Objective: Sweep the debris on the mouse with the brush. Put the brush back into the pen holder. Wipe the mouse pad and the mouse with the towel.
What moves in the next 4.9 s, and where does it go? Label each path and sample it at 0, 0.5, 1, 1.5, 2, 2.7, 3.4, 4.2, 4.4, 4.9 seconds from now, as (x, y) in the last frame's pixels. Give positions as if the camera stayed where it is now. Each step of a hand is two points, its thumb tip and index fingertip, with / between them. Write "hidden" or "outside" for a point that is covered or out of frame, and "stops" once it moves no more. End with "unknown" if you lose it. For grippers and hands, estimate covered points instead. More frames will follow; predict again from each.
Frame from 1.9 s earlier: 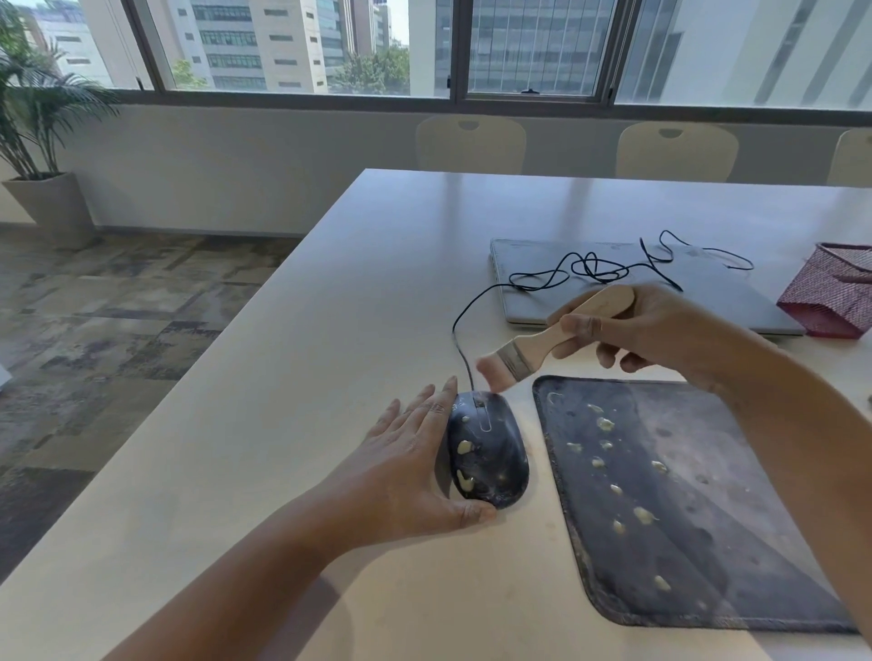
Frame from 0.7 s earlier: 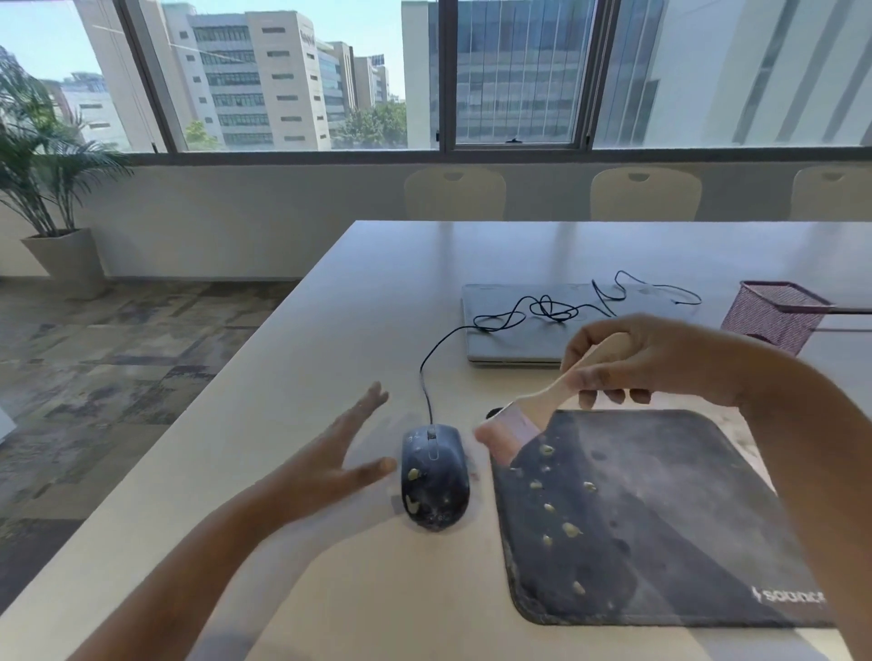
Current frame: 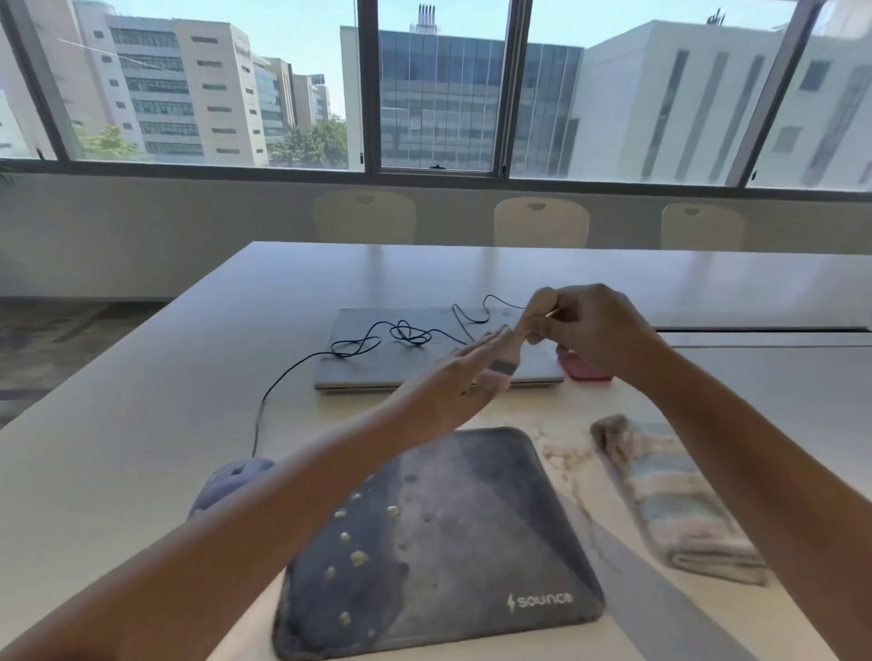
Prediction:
wooden-handled brush: (520, 335) (606, 281) (596, 323) (582, 323) stops
striped folded towel: (677, 493) (677, 493) (677, 493) (677, 493) (682, 502) (545, 470) (432, 475) (434, 508) (435, 511) (423, 469)
left hand: (501, 375)/(510, 320) (600, 308)/(599, 266) (620, 326)/(609, 291) (634, 411)/(615, 356) (577, 547)/(549, 475) (535, 587)/(502, 547) outside/(492, 647) (337, 614)/(337, 532) (322, 596)/(310, 518) (340, 635)/(315, 521)
right hand: (527, 321)/(523, 330) (623, 268)/(615, 267) (631, 301)/(623, 285) (646, 403)/(664, 387) (623, 462)/(624, 425) (488, 431)/(457, 393) (363, 457)/(342, 433) (358, 514)/(332, 490) (369, 510)/(335, 500) (352, 442)/(340, 439)

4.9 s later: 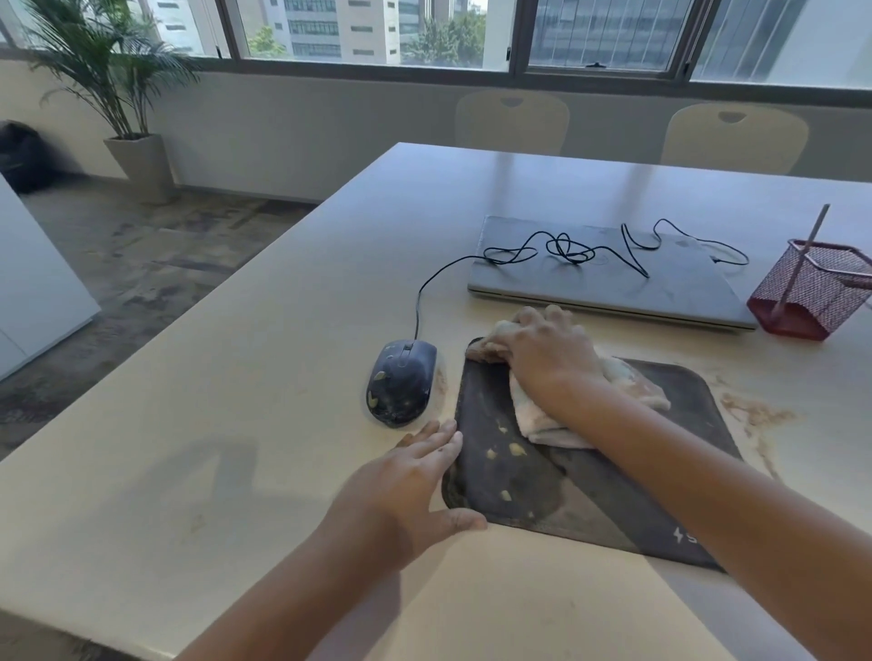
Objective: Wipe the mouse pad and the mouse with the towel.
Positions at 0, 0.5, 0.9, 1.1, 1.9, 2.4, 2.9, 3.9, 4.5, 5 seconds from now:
striped folded towel: (565, 388) (567, 422) (539, 388) (542, 402) (579, 445) (632, 470) (697, 507) (569, 477) (596, 430) (600, 425)
left hand: (490, 507)/(469, 407) (488, 503)/(467, 405) (488, 505)/(467, 404) (491, 501)/(469, 404) (491, 501)/(467, 406) (489, 499)/(468, 403) (489, 500)/(468, 405) (490, 498)/(471, 409) (519, 440)/(498, 367) (538, 425)/(514, 370)
right hand: (503, 346)/(488, 341) (499, 377)/(473, 385) (472, 355)/(463, 332) (490, 368)/(463, 349) (530, 401)/(490, 386) (549, 435)/(500, 427) (603, 471)/(551, 456) (501, 444)/(473, 399) (539, 370)/(523, 350) (555, 382)/(529, 348)

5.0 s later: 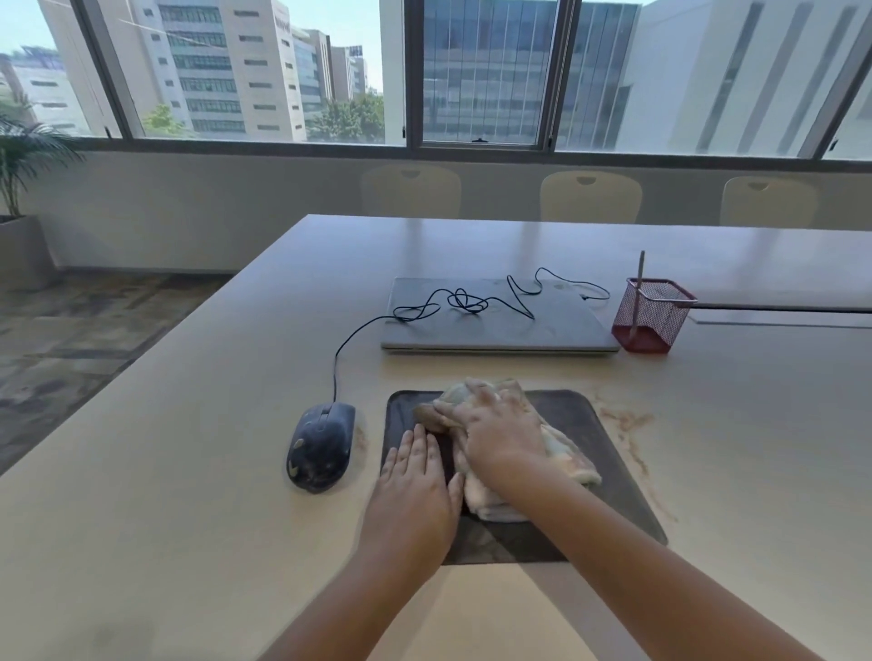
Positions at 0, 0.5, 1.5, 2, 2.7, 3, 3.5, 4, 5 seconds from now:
striped folded towel: (511, 452) (569, 448) (676, 549) (689, 425) (674, 418) (580, 417) (448, 406) (379, 404) (378, 447)
left hand: (456, 463)/(429, 416) (451, 466)/(429, 417) (452, 464)/(430, 416) (452, 463)/(430, 415) (454, 464)/(430, 415) (451, 450)/(433, 405) (343, 469)/(249, 425) (335, 467)/(272, 440) (332, 464)/(292, 447)
right hand: (467, 421)/(442, 394) (503, 416)/(481, 401) (598, 531)/(558, 506) (617, 408)/(606, 400) (586, 397)/(560, 396) (526, 385)/(485, 381) (401, 376)/(363, 376) (316, 386)/(298, 386) (317, 427)/(290, 410)

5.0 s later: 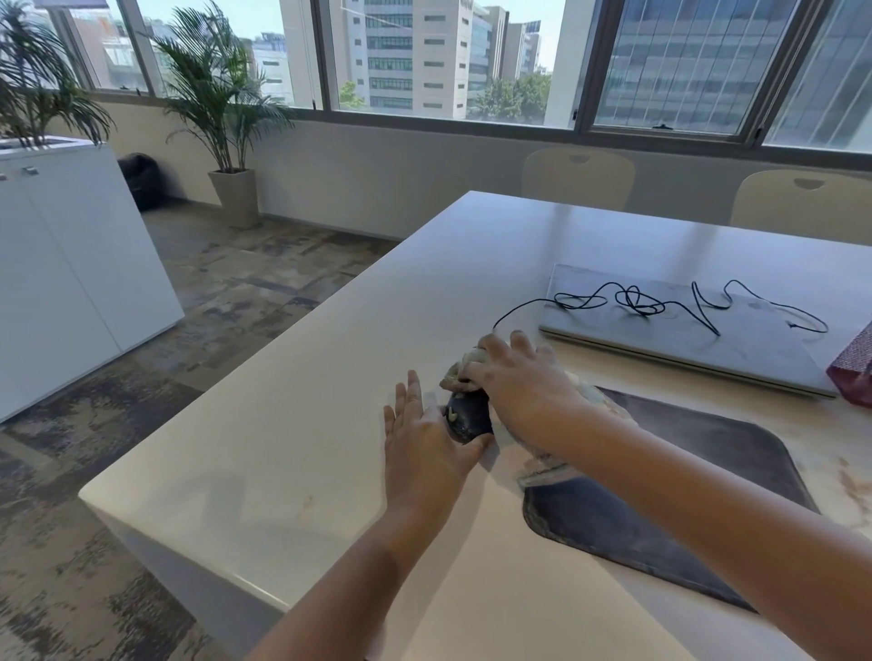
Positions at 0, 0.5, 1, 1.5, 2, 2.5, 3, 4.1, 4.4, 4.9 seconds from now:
black wired mouse: (469, 410) (469, 415) (469, 416) (467, 420) (483, 409) (479, 409) (482, 407) stops
striped folded towel: (534, 423) (539, 425) (534, 429) (534, 436) (540, 408) (564, 427) (581, 446) (596, 418) (586, 411) (535, 403)
left hand: (488, 425)/(452, 400) (489, 426)/(443, 389) (486, 426)/(439, 384) (484, 426)/(438, 390) (501, 432)/(453, 380) (500, 436)/(456, 370) (502, 440)/(471, 371) (506, 443)/(469, 368) (507, 443)/(470, 369) (491, 426)/(465, 367)
right hand: (482, 388)/(459, 367) (476, 393)/(453, 366) (477, 386)/(452, 376) (472, 420)/(437, 404) (492, 381)/(466, 379) (533, 420)/(504, 416) (537, 427)/(500, 417) (572, 403)/(525, 398) (537, 370)/(501, 360) (486, 368)/(448, 365)

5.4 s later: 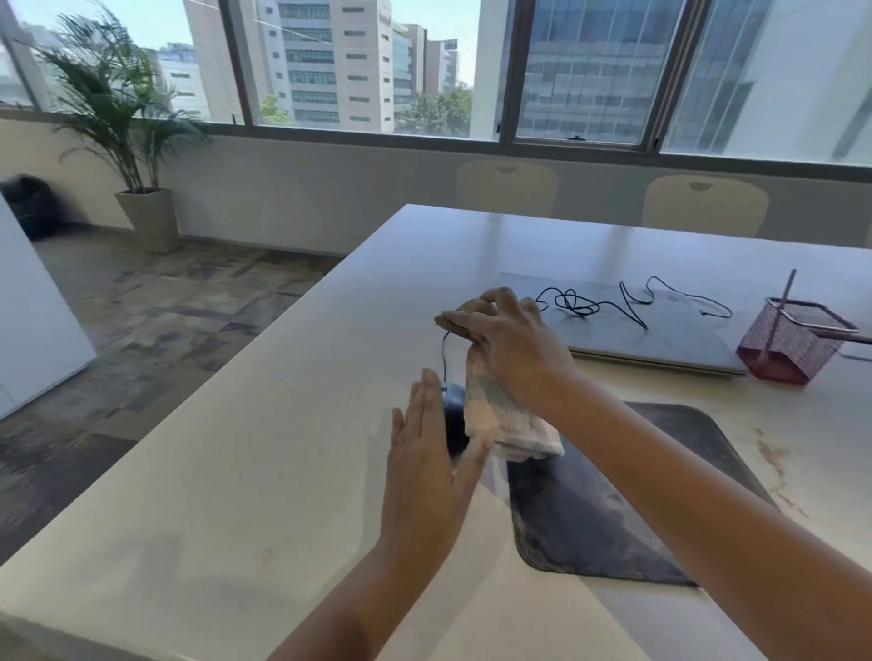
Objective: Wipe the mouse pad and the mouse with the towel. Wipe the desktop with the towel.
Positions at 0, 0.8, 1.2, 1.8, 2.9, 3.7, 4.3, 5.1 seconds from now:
black mouse pad: (620, 493) (620, 493) (620, 493) (620, 493) (620, 493) (620, 493) (634, 497) (605, 399)
striped folded towel: (504, 398) (631, 405) (855, 433) outside outside outside stops
left hand: (495, 420)/(437, 359) (648, 401)/(654, 396) (841, 418)/(852, 421) outside outside (593, 398)/(590, 371) (542, 413)/(529, 385) (534, 316)/(532, 314)
right hand: (474, 331)/(443, 302) (695, 475)/(690, 433) outside outside outside (783, 420)/(778, 412) (688, 410)/(685, 401) (676, 336)/(677, 337)

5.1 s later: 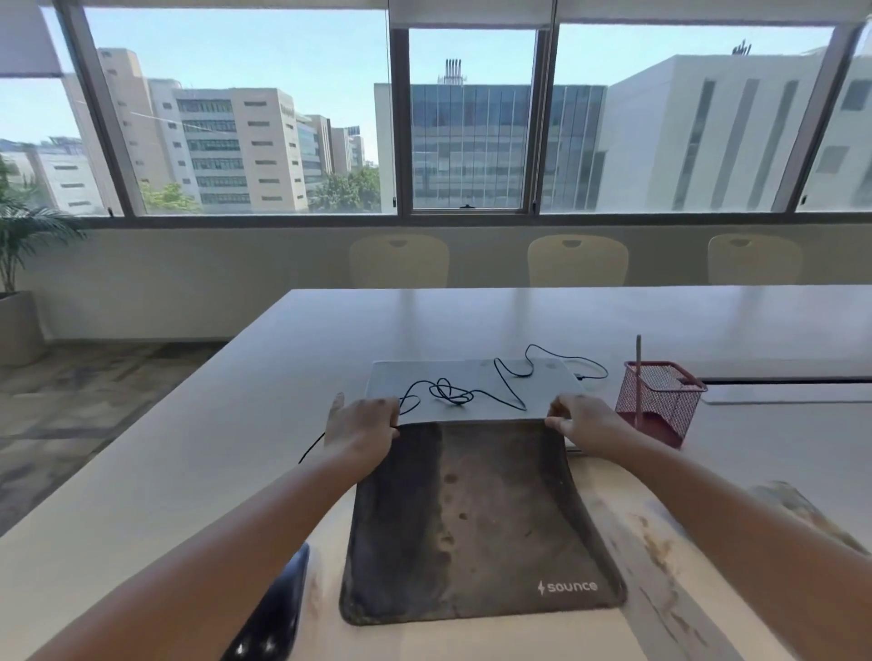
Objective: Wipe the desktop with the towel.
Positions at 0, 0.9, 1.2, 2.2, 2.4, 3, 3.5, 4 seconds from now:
black wired mouse: (272, 613) (272, 613) (272, 613) (262, 589) (275, 529) (285, 469) (279, 484) (279, 484)
black mouse pad: (474, 521) (480, 503) (483, 499) stops
striped folded towel: (793, 511) (793, 511) (793, 511) (793, 511) (793, 511) (793, 511) (793, 511) (789, 563)
left hand: (394, 422)/(391, 421) (404, 414)/(395, 401) (349, 424)/(332, 406) (294, 572)/(241, 544) (300, 524)/(247, 502) (308, 469)/(258, 456) (408, 487)/(381, 432) (512, 576)/(505, 512)
right hand: (547, 418)/(550, 417) (539, 412)/(549, 406) (542, 400)/(553, 404) (465, 580)/(468, 513) (467, 575)/(468, 511) (468, 577)/(467, 516) (486, 570)/(487, 510) (709, 525)/(715, 478)

